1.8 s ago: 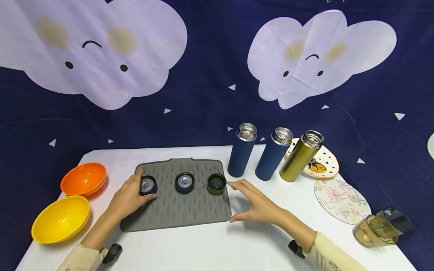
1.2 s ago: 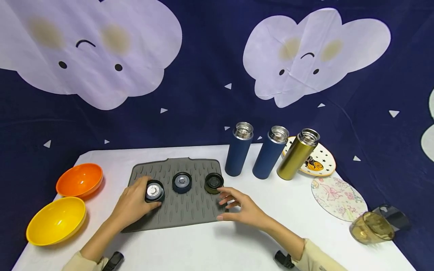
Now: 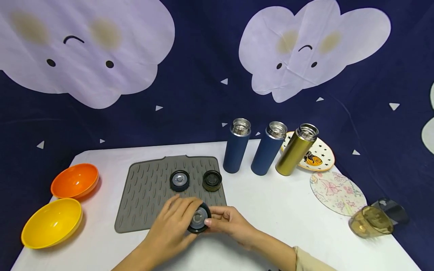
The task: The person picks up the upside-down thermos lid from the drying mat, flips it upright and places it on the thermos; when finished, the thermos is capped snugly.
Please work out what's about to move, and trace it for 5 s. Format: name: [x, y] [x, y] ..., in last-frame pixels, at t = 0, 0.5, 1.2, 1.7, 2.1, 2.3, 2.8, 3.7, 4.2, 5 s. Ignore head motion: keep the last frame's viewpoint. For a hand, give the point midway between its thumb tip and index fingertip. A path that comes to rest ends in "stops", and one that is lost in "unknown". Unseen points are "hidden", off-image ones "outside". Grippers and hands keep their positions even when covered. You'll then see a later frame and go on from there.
blue lid with silver top: [199, 218] [203, 212] [204, 218] [202, 222] [203, 206] [206, 183] [212, 147] [246, 150] [248, 153] [249, 155]
blue thermos body: [236, 147] [236, 147] [236, 147] [236, 147] [236, 147] [236, 147] [237, 150] [240, 179] stops
left hand: [202, 217] [204, 217] [209, 218] [214, 223] [213, 205] [216, 183] [220, 148] [255, 150] [255, 155] [252, 149]
right hand: [202, 218] [208, 215] [212, 222] [210, 227] [234, 161] [239, 144] [237, 141] [239, 171] stops

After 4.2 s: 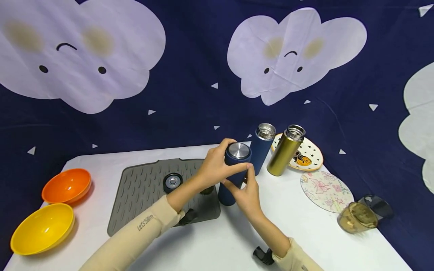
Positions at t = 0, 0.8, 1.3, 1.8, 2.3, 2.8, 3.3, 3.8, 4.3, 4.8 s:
left hand: [244, 155] [241, 149] [241, 152] [245, 154] [240, 150] [243, 155] [241, 153] [246, 158] [241, 167] [210, 165]

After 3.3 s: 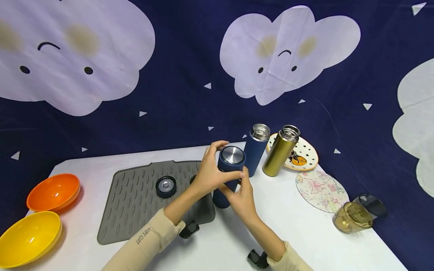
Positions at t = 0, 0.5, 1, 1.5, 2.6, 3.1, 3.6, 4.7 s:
blue lid with silver top: [232, 158] [231, 158] [229, 161] [232, 150] [224, 129] stops
blue lid with black display top: [165, 187] [165, 187] [165, 187] [165, 187] [165, 187] [175, 194] [185, 207] [191, 213]
blue thermos body: [226, 184] [225, 183] [223, 186] [223, 183] [212, 159] stops
left hand: [235, 156] [240, 160] [235, 169] [204, 168] [168, 186] [180, 193] [190, 208] [186, 208]
right hand: [225, 173] [225, 174] [224, 175] [225, 166] [225, 153] [201, 192] [191, 209] [198, 218]

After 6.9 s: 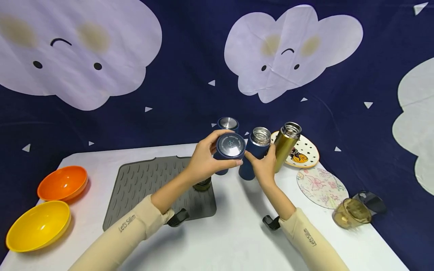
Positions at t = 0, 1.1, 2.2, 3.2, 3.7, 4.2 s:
blue lid with black display top: [231, 147] [243, 158] stops
blue thermos body: [254, 154] [236, 182] stops
left hand: [238, 148] [249, 160] [251, 156] [248, 154] [244, 155] [247, 158]
right hand: [255, 147] [236, 173] stops

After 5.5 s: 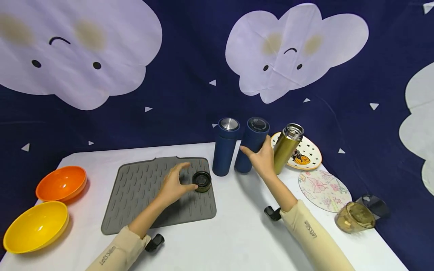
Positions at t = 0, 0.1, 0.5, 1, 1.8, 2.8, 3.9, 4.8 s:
gold thermos lid: [201, 181] [201, 181] [199, 181] [198, 181] [202, 201] [204, 204] [204, 189] [217, 165]
blue thermos body: [249, 149] [248, 146] [243, 142] stops
gold thermos body: [286, 148] [286, 148] [286, 148] [286, 148] [286, 148] [286, 148] [286, 148] [267, 163]
left hand: [194, 174] [192, 175] [202, 182] [202, 182] [206, 202] [208, 205] [216, 192] [226, 169]
right hand: [250, 140] [250, 136] [249, 137] [250, 154] [209, 205] [214, 210] [273, 160] [268, 157]

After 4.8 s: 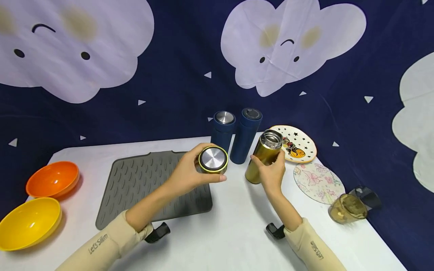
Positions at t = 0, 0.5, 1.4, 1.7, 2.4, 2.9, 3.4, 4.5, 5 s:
gold thermos lid: [212, 160] [225, 150] [244, 153] [244, 154] [244, 154] [243, 155] [243, 157] [236, 164] [239, 162]
gold thermos body: [263, 157] [236, 177] [236, 179] [236, 179] [235, 179] [235, 180] [234, 179] [231, 187] [233, 182]
left hand: [222, 164] [235, 152] [251, 156] [251, 157] [244, 147] [249, 150] [247, 145] [245, 163] [240, 157]
right hand: [264, 152] [234, 170] [235, 173] [235, 174] [234, 173] [234, 174] [234, 174] [231, 178] [232, 178]

